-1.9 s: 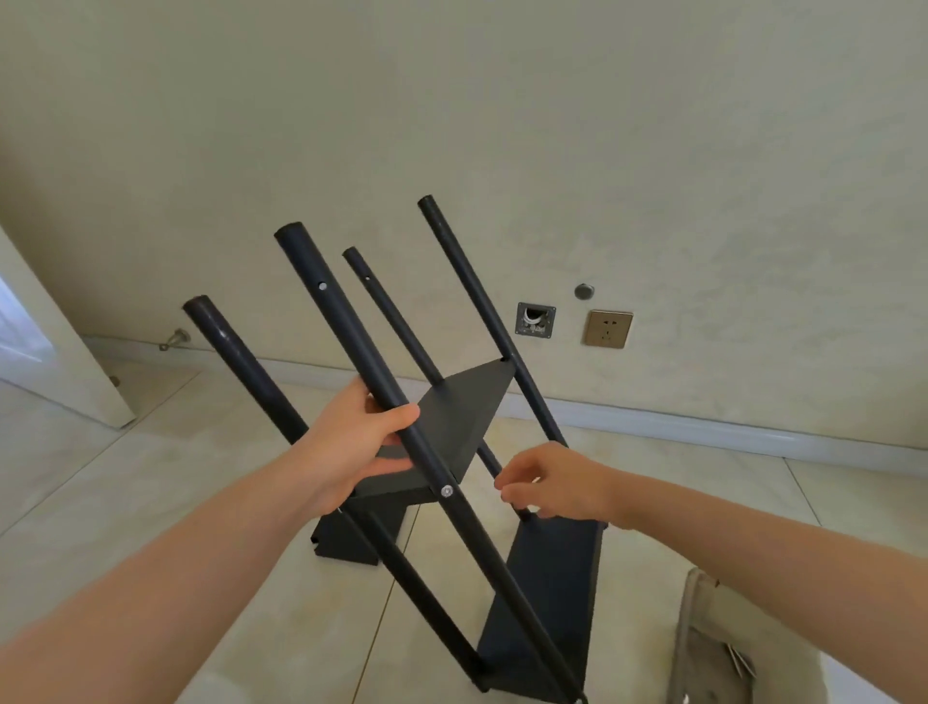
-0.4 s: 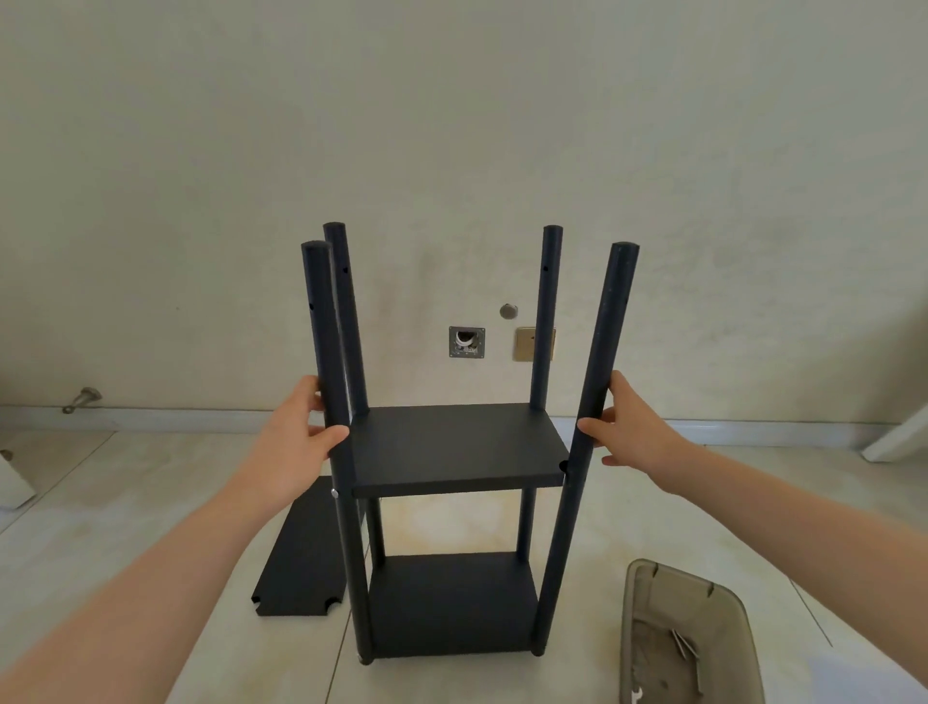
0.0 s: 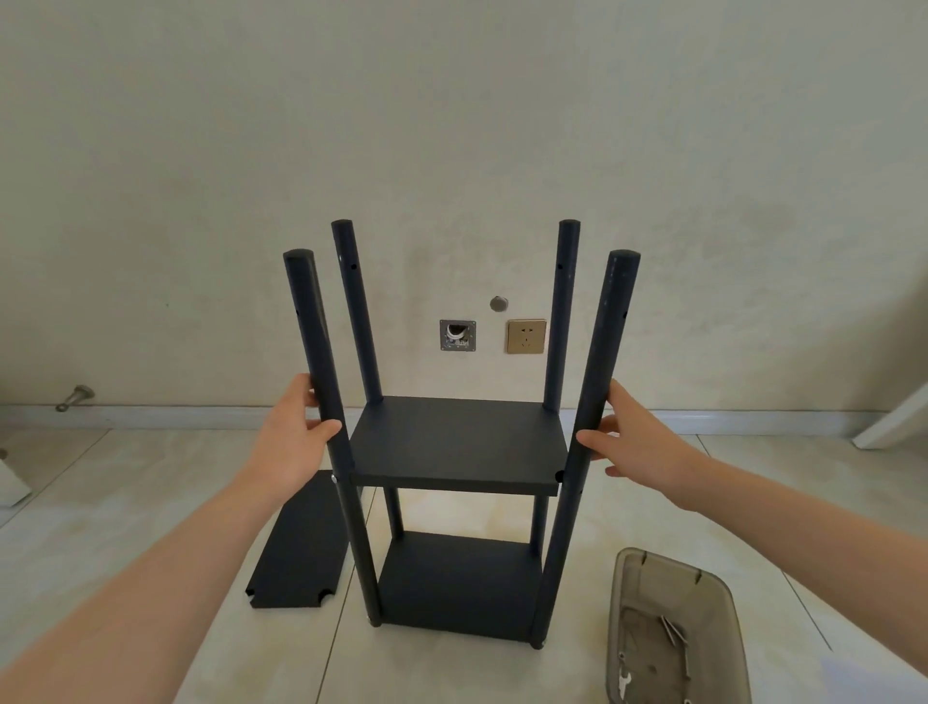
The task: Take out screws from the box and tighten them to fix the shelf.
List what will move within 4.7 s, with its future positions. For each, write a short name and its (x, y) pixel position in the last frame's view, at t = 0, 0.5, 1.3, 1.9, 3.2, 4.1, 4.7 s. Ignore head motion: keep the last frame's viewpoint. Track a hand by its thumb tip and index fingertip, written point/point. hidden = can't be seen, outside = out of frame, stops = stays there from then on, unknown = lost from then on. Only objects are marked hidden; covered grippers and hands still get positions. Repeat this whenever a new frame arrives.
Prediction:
black shelf frame with four poles: (454, 446) (448, 451) (453, 459) (451, 458) (446, 463) stops
translucent plastic hardware box: (676, 639) (676, 639) (676, 639) (676, 639) (676, 639) (676, 639) (625, 663)
left hand: (336, 418)/(329, 385) (323, 424)/(308, 393) (475, 524)/(479, 544) (524, 504)/(526, 511) (552, 533)/(537, 526) (554, 542)/(549, 531) (554, 540)/(539, 530)
right hand: (576, 429)/(580, 390) (560, 446)/(559, 395) (557, 461)/(547, 423) (555, 465)/(551, 445) (542, 465)/(538, 439) (600, 646)/(633, 646) outside/(567, 666)

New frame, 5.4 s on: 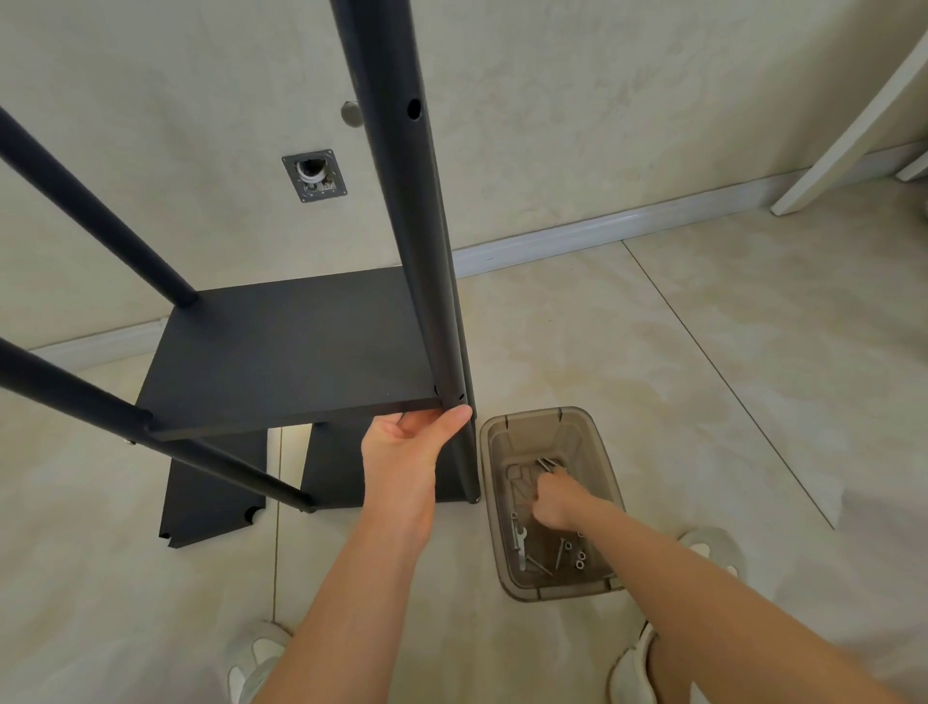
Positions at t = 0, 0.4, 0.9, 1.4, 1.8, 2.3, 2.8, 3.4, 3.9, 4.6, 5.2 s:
black shelf frame with four poles: (297, 353) (295, 350) (297, 349) (297, 350) (297, 351) (299, 352) (303, 356) (311, 369) stops
silver screw: hidden hidden hidden hidden hidden hidden (515, 426) (474, 452) (474, 446) (472, 443) (467, 442)
left hand: (465, 410)/(444, 397) (467, 411)/(445, 401) (468, 412)/(448, 396) (470, 412)/(447, 397) (467, 413)/(444, 396) (469, 412)/(443, 399) (469, 415)/(454, 400) (472, 439)/(459, 430) stops
right hand: (535, 501)/(540, 494) (539, 482)/(540, 461) (531, 508)/(523, 488) (550, 517)/(551, 498) (555, 513)/(553, 492) (546, 518)/(544, 514) (518, 431)/(528, 414) (472, 466)/(478, 458) (471, 459)/(484, 454) (472, 452)/(483, 445) (465, 443)/(473, 438)

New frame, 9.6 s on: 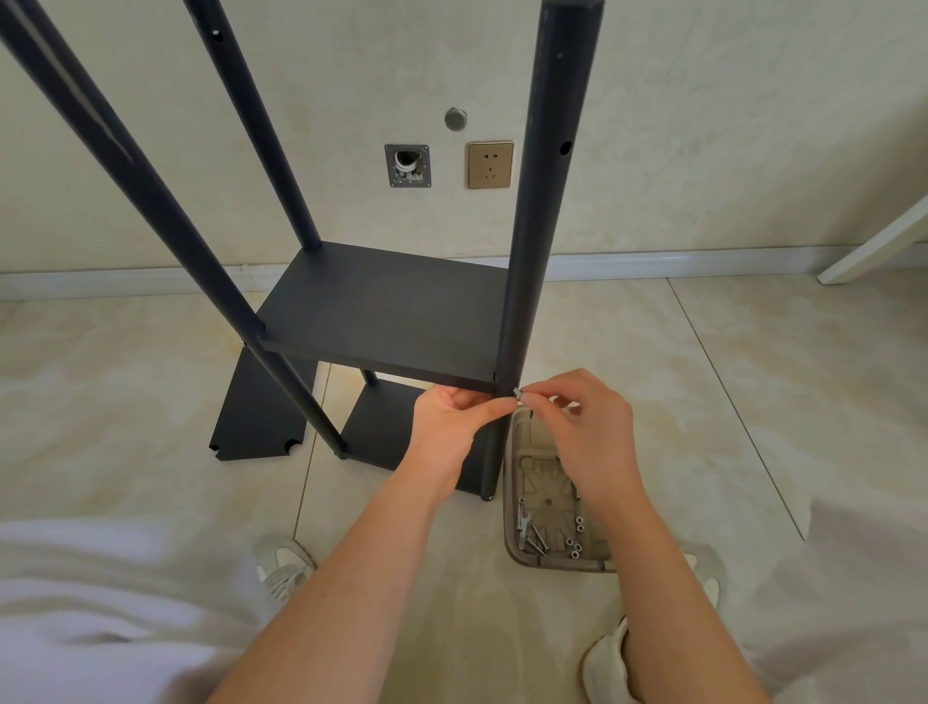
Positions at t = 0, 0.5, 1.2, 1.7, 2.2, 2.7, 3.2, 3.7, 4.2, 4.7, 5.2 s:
left hand: (512, 398)/(506, 387) (512, 398)/(505, 387) (472, 360)/(491, 379) (478, 359)/(477, 368) (478, 365)/(483, 372) (487, 368)/(483, 361) (510, 399)/(487, 359) (516, 384)/(492, 341) (513, 383)/(489, 332) (509, 384)/(492, 358) (507, 389)/(489, 358)
right hand: (524, 392)/(520, 392) (522, 390)/(519, 390) (525, 390)/(524, 384) (525, 385)/(515, 351) (521, 388)/(527, 364) (515, 385)/(511, 338) (508, 384)/(506, 340) (526, 355)/(523, 351) (506, 335)/(499, 353) (534, 391)/(525, 400) (545, 512)/(544, 504)

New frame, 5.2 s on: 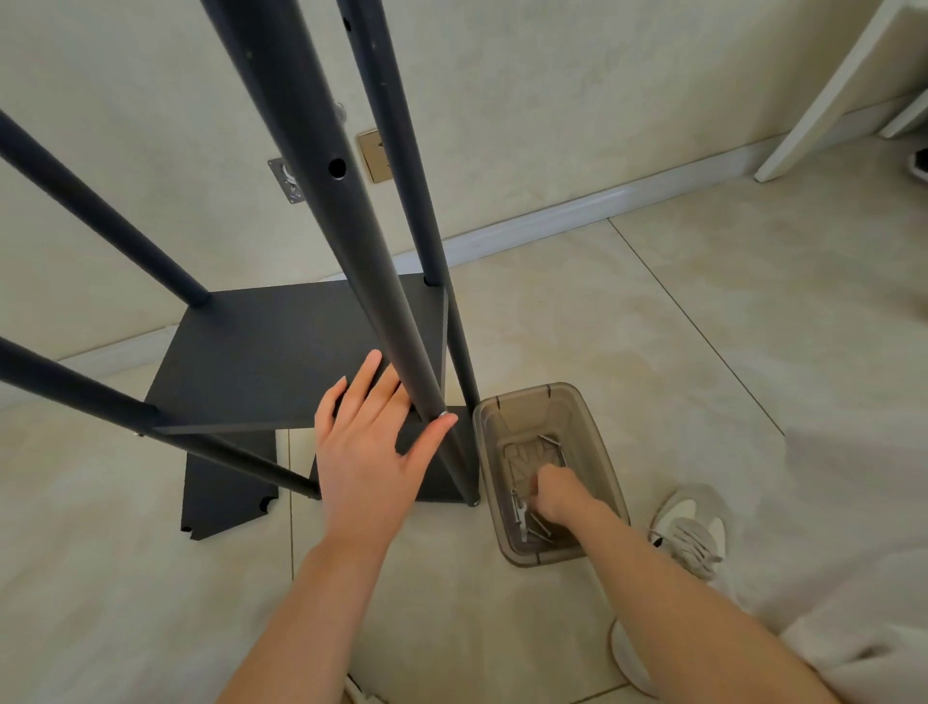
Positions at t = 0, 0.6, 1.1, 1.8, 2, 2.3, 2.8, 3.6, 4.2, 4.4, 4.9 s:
black shelf frame with four poles: (290, 357) (298, 348) (298, 350) (296, 355) (295, 356) (291, 358) (275, 355) (134, 410) (172, 490) (206, 499) (247, 515)
small metal nut: hidden hidden hidden (556, 381) (536, 389) (498, 406) hidden hidden hidden hidden hidden
left hand: (444, 409)/(420, 377) (446, 412)/(425, 376) (447, 413)/(424, 378) (447, 409)/(429, 376) (447, 409)/(429, 379) (450, 409)/(430, 379) (434, 390)/(418, 363) (222, 365)/(184, 352) (176, 504)/(169, 473) (210, 523)/(216, 487) (252, 542)/(265, 520)
right hand: (538, 499)/(536, 491) (524, 498)/(509, 474) (548, 451)/(545, 453) (543, 379)/(546, 379) (514, 380)/(507, 383) (482, 392)/(475, 395) (449, 387)/(443, 393) (330, 344)/(327, 344) (306, 401)/(306, 399) (318, 414)/(320, 413) (331, 437)/(332, 436)

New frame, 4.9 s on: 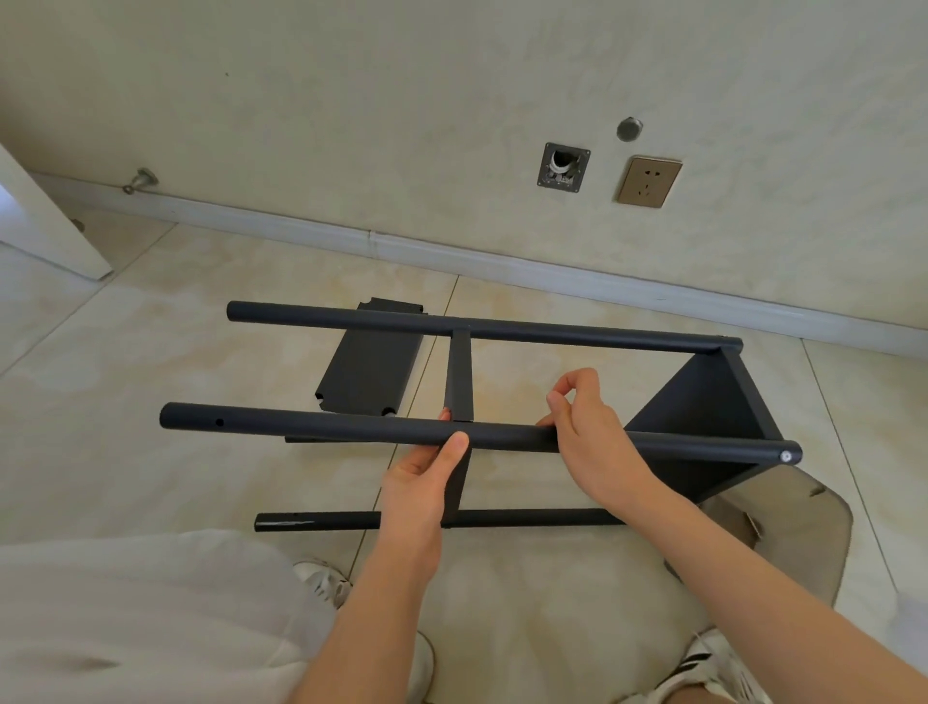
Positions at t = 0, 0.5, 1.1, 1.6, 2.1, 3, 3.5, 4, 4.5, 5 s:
left hand: (464, 437)/(460, 426) (462, 445)/(459, 446) (467, 435)/(411, 448) (471, 441)/(476, 368) (470, 443)/(473, 372) (457, 481)/(462, 409) stops
right hand: (552, 392)/(551, 392) (545, 401)/(546, 401) (542, 403)/(546, 407) (540, 398)/(548, 401) (490, 411)/(491, 414) (464, 460)/(461, 462) (458, 456)/(454, 460) (452, 463)/(457, 470) (456, 466)/(456, 477) (452, 462)/(442, 480)

